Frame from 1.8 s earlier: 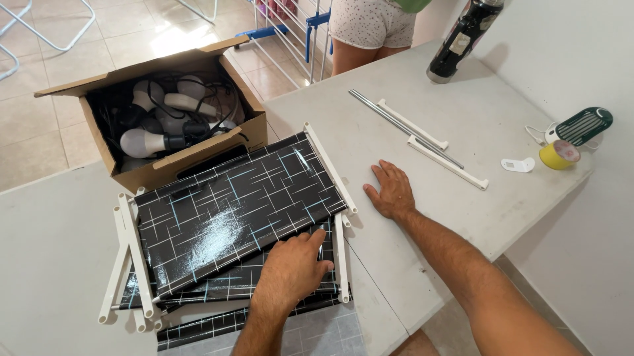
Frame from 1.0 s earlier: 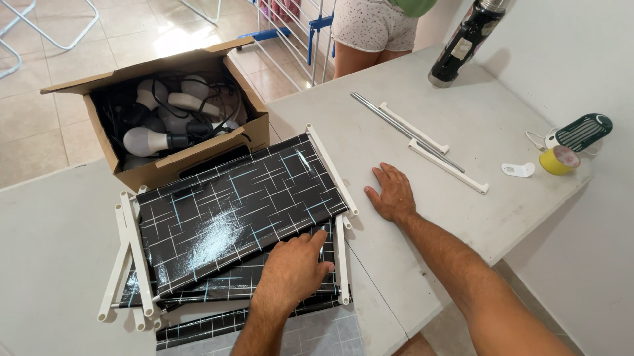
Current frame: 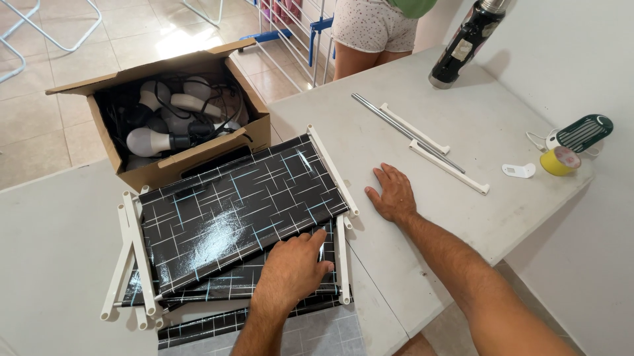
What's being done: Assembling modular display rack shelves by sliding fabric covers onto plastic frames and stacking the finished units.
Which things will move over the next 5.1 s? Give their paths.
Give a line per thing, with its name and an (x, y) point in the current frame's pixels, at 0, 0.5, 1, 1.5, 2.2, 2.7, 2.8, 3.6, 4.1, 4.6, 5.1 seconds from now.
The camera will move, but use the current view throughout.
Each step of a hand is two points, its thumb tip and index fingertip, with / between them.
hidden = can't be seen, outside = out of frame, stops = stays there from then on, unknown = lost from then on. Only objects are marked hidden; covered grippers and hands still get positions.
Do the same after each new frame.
left hand: (331, 265)/(322, 241) (330, 266)/(321, 241) (334, 265)/(327, 243) (350, 269)/(347, 253) (349, 268)/(346, 252) (345, 262)/(337, 265) (347, 262)/(332, 273) (339, 250)/(323, 270) (322, 257)/(304, 284) (331, 262)/(320, 267) (292, 263)/(322, 260)

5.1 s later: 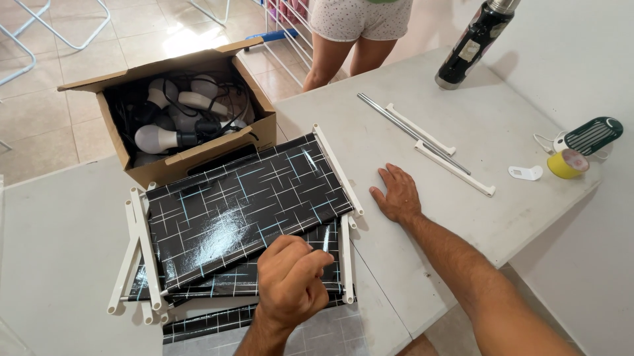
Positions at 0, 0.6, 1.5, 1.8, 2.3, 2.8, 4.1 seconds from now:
left hand: (298, 263)/(328, 260) (310, 259)/(331, 259) (299, 253)/(320, 273) (318, 253)/(327, 251) (295, 251)/(290, 255) (302, 250)/(318, 249) (318, 255)/(339, 260)

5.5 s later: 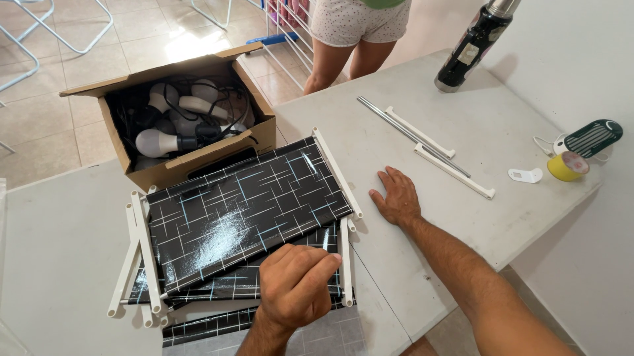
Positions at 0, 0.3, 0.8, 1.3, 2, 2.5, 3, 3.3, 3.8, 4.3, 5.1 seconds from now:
left hand: (315, 257)/(337, 262) (317, 257)/(338, 262) (318, 257)/(338, 262) (329, 259)/(342, 251) (236, 307)/(198, 242) (160, 306)/(150, 227) (169, 303)/(158, 226) (168, 306)/(159, 226) (158, 313)/(148, 229) (156, 307)/(150, 226) (163, 301)/(157, 221)

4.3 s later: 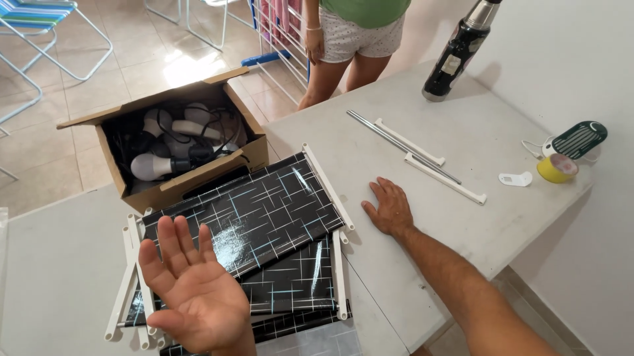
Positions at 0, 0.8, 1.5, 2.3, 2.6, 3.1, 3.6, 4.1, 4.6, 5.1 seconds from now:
left hand: (151, 321)/(146, 244) (158, 315)/(153, 239) (158, 319)/(153, 241) (162, 317)/(159, 238) (156, 321)/(151, 242) (163, 316)/(157, 237) (165, 313)/(164, 234) (164, 313)/(159, 234) (165, 312)/(163, 232) (167, 310)/(165, 230)

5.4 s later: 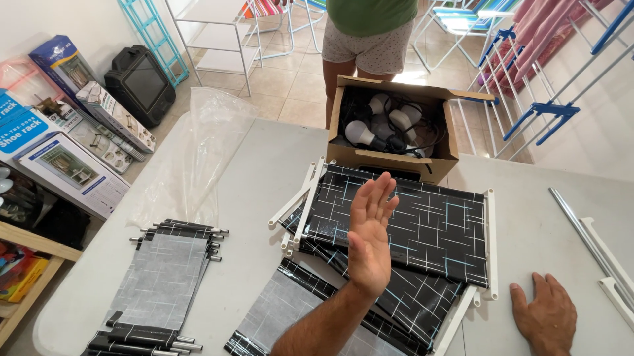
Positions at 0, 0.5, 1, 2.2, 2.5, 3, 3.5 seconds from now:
left hand: (349, 235)/(373, 183) (350, 235)/(373, 184) (340, 233)/(367, 183) (325, 229)/(345, 176) (327, 231)/(347, 177) (334, 231)/(355, 179) (348, 234)/(371, 182)

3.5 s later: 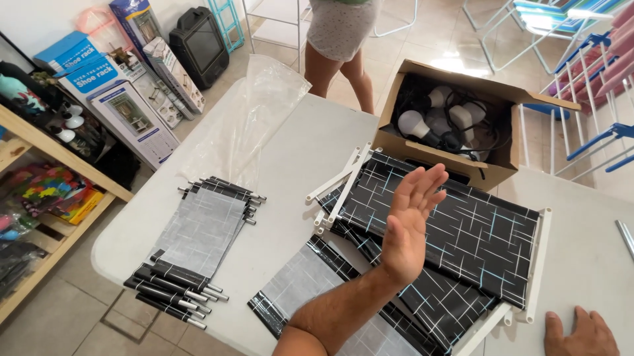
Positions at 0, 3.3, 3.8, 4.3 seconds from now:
right hand: (551, 312)/(583, 309) (555, 320)/(567, 322) (554, 325)/(567, 321) (521, 294)/(532, 278)

